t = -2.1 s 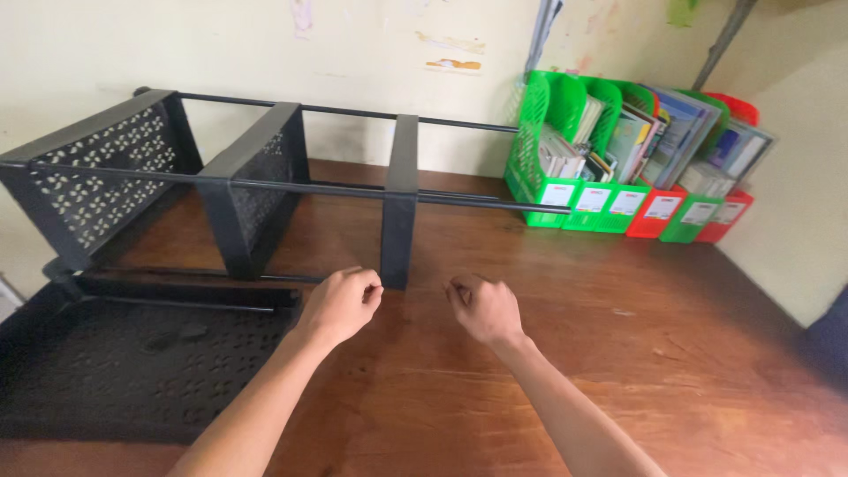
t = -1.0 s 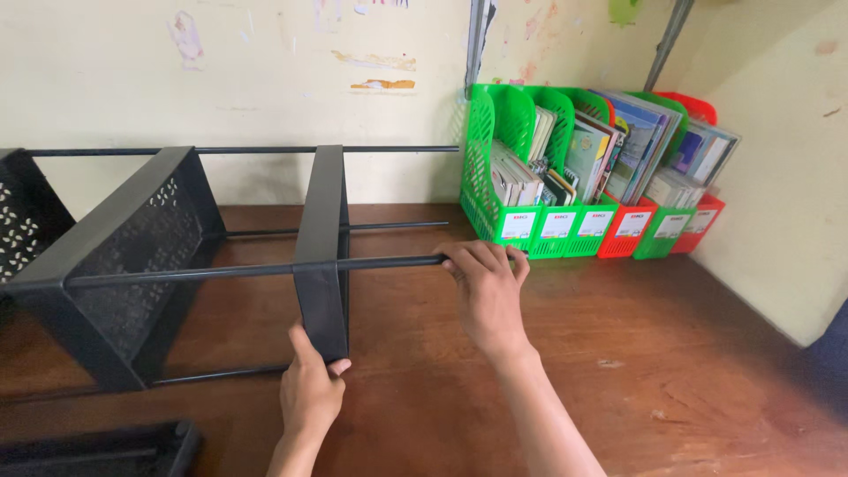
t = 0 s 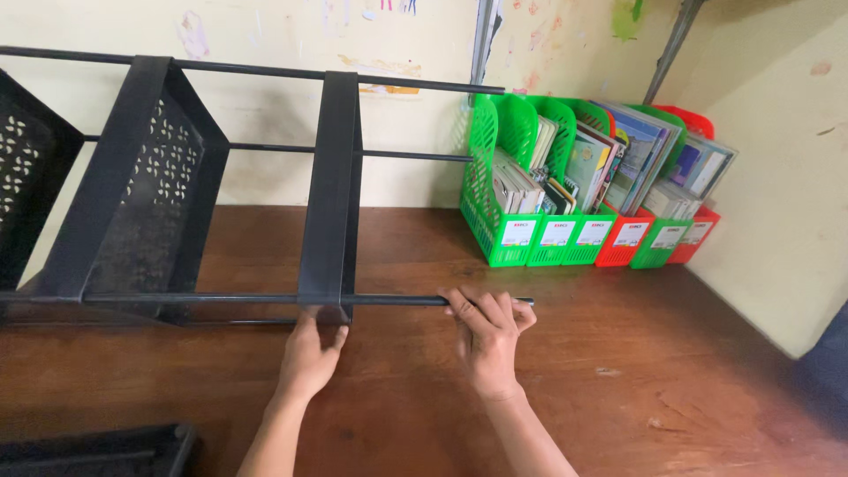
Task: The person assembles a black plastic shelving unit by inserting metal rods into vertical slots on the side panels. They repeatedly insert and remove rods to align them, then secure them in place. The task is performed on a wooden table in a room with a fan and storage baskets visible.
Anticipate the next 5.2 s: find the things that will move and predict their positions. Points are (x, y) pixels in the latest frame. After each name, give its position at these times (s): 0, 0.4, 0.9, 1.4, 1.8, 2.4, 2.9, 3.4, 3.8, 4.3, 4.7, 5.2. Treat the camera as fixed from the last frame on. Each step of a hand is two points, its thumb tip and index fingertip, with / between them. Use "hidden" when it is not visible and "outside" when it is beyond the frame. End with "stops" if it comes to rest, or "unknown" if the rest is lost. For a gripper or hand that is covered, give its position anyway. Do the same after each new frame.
black plastic shelving unit: (146, 199) (130, 205) (132, 211) (87, 235) (79, 244) (74, 237) (45, 209) (116, 204) (155, 256) (147, 262) (148, 271) (144, 288)
black metal rod: (431, 85) (436, 84) (443, 80) (471, 143) (473, 142) (471, 145) (466, 184) (478, 265) (473, 333) (445, 356) stops
left hand: (344, 328)/(325, 306) (223, 360)/(278, 296) (306, 335)/(314, 368) (316, 361)/(294, 353) (321, 353)/(306, 347) (340, 244)/(281, 118) (335, 238)/(295, 170) (336, 289)/(323, 277) (336, 352)/(331, 352) (323, 376)/(321, 372) (344, 391)/(321, 376) (348, 375)/(323, 355)
right hand: (456, 311)/(445, 298) (452, 339)/(442, 324) (459, 344)/(443, 331) (444, 354)/(437, 346) (438, 339)/(438, 325) (351, 194)/(365, 137) (372, 201)/(371, 183) (407, 289)/(391, 270) (408, 356)/(402, 338) (395, 377)/(390, 361) (404, 374)/(404, 365) (400, 378)/(389, 360)

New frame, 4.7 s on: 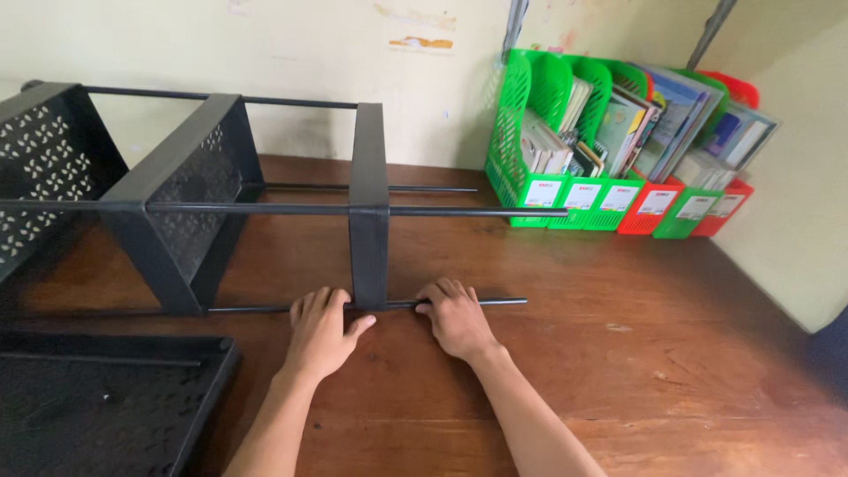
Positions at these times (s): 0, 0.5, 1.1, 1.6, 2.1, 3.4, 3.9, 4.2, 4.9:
black plastic shelving unit: (189, 199) (186, 214) (181, 212) (181, 211) (184, 203) (185, 203) (172, 207) (182, 207) (189, 203)
left hand: (367, 319)/(346, 304) (370, 306)/(348, 287) (387, 315)/(351, 299) (381, 309)/(352, 294) (382, 306)/(350, 291) (380, 304)/(352, 289) (375, 299)/(353, 288) (377, 304)/(353, 300) (380, 305)/(357, 291)
right hand: (423, 307)/(423, 299) (419, 309)/(409, 293) (394, 314)/(401, 315) (391, 315)/(397, 306) (388, 313)/(394, 309) (395, 309)/(401, 311) (396, 306)/(394, 300) (387, 310)/(397, 308) (394, 311)/(402, 308)

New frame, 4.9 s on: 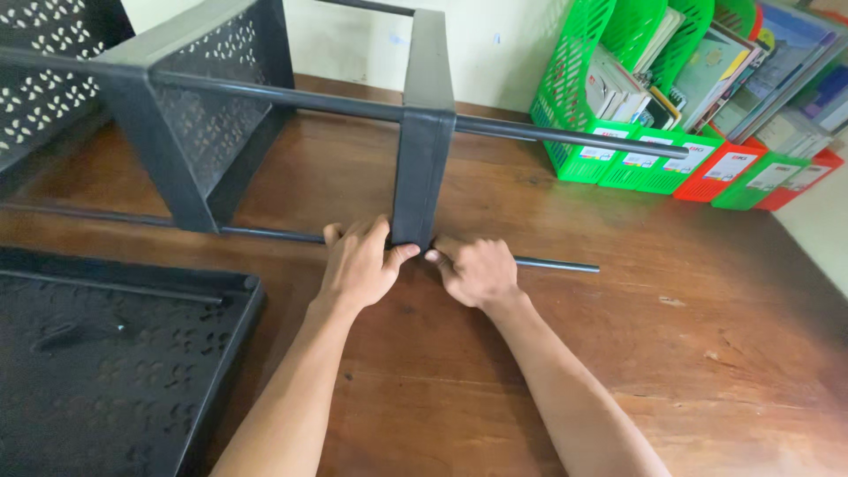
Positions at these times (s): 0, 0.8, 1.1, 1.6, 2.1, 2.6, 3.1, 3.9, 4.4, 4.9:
black plastic shelving unit: (205, 106) (200, 100) (194, 106) (190, 101) (174, 105) (184, 107) (182, 100) stops
black metal rod: (514, 260) (509, 260) (505, 257) (503, 253) (509, 246) (500, 250) (501, 255) (506, 248) (495, 255) (498, 247)
left hand: (417, 245)/(393, 227) (409, 243)/(387, 227) (407, 243)/(381, 232) (402, 239)/(376, 233) (398, 235)/(380, 224) stops
right hand: (432, 254)/(439, 252) (429, 252)/(439, 252) (432, 259)/(436, 250) (477, 249)/(493, 255) (481, 241)/(506, 245) (467, 245)/(495, 251) (464, 247)/(485, 251) (461, 237)/(491, 256) (454, 243)/(483, 260) (508, 252)/(524, 243)

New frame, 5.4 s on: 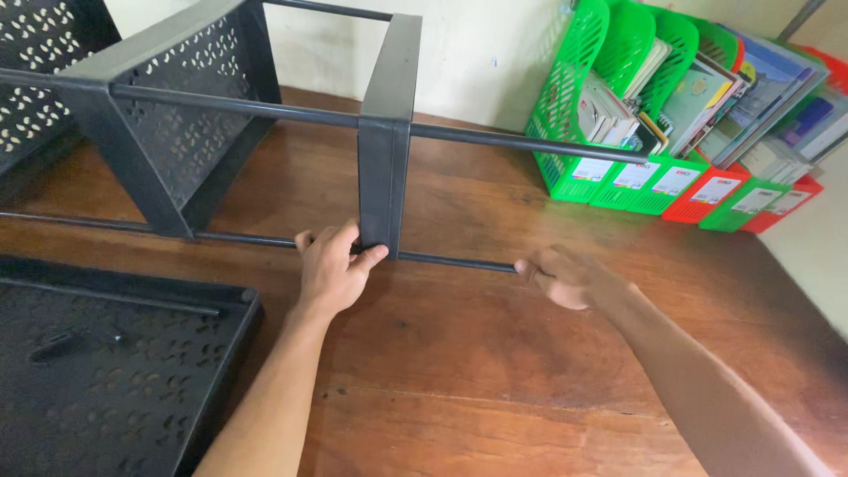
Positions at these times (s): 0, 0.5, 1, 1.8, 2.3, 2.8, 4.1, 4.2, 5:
black plastic shelving unit: (179, 117) (188, 110) (197, 105) (179, 103) (184, 106) (194, 95) (186, 113) (181, 106) (210, 112)
black metal rod: (485, 265) (481, 268) (483, 263) (485, 258) (484, 265) (490, 262) (492, 267) (496, 266) (502, 275)
left hand: (386, 248)/(374, 230) (381, 251)/(367, 240) (380, 249)/(363, 245) (384, 246)/(363, 244) (386, 247)/(365, 245) (390, 245)/(369, 241) (391, 244)/(373, 236) (389, 242)/(376, 232) (395, 246)/(382, 241)
right hand: (520, 265)/(529, 271) (513, 277)/(535, 280) (504, 272)/(534, 269) (430, 260)/(460, 254) (432, 263)/(465, 260) (437, 255)/(465, 268) (400, 260)/(427, 254) (401, 257)/(427, 255) (419, 269)/(438, 259)

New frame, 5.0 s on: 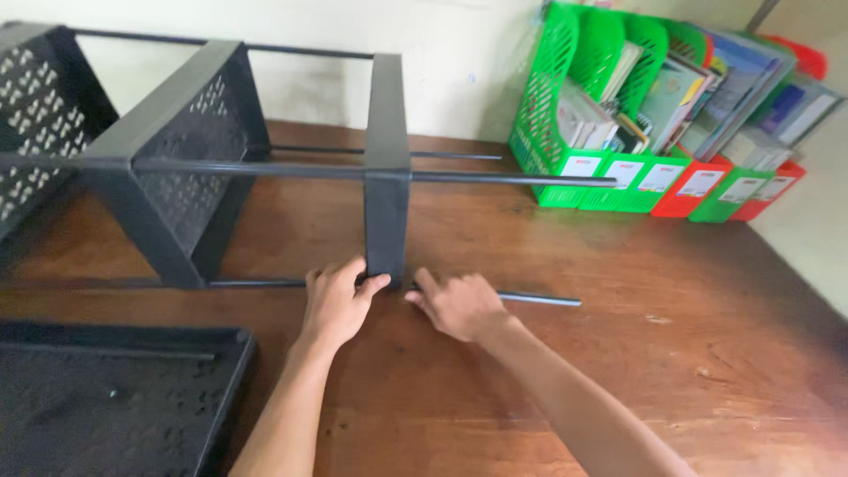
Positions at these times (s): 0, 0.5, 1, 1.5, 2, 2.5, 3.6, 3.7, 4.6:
black metal rod: (494, 294) (475, 328) (392, 307) (430, 304) (450, 268) (437, 268) (410, 293) (413, 290) (395, 296)
left hand: (386, 275)/(373, 272) (383, 310)/(367, 295) (307, 310)/(312, 297) (355, 330)/(353, 308) (414, 348)/(410, 331) (414, 349)/(411, 324) (318, 301)/(315, 277) (315, 297)/(313, 273) (276, 301)/(278, 277)
right hand: (412, 297)/(430, 284) (421, 322)/(404, 292) (480, 313)/(487, 292) (507, 288)/(512, 266) (419, 330)/(416, 316) (417, 335)/(424, 329) (504, 296)/(504, 279) (506, 296)/(512, 274) (498, 301)/(499, 282)

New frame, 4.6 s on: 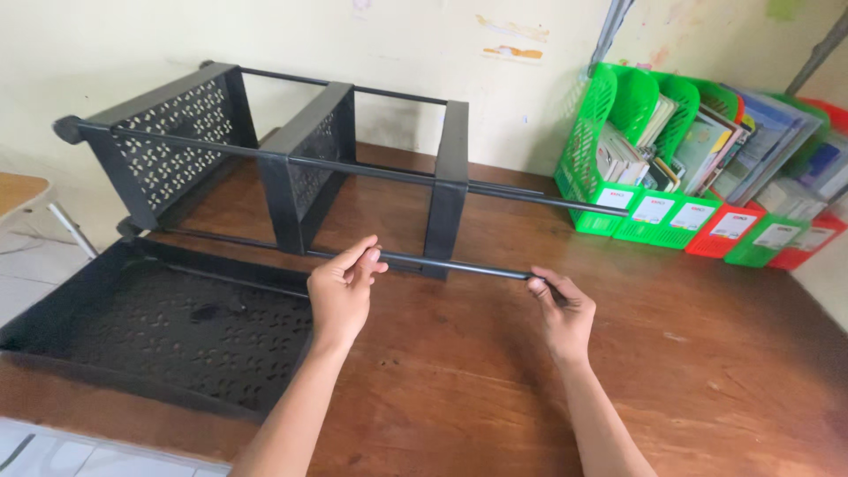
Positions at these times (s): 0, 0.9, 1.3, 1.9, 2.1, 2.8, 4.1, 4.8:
black plastic shelving unit: (311, 166) (311, 166) (311, 166) (311, 166) (311, 166) (311, 166) (310, 165) (320, 151)
black metal rod: (453, 265) (188, 302) (198, 279) (221, 275) (223, 273) hidden (257, 268) (257, 268)
left hand: (374, 253)/(375, 239) (79, 326)/(80, 308) (104, 281)/(116, 272) (158, 269)/(152, 258) (160, 268)/(153, 264) (270, 265)/(265, 265) (456, 231)/(443, 173) (454, 239)/(437, 196)
right hand: (532, 283)/(535, 269) (280, 294)/(282, 272) (278, 300)/(277, 280) (287, 292)/(299, 279) (285, 292)/(300, 283) (330, 273)/(335, 270) (528, 210)/(529, 190) (537, 236)/(529, 218)

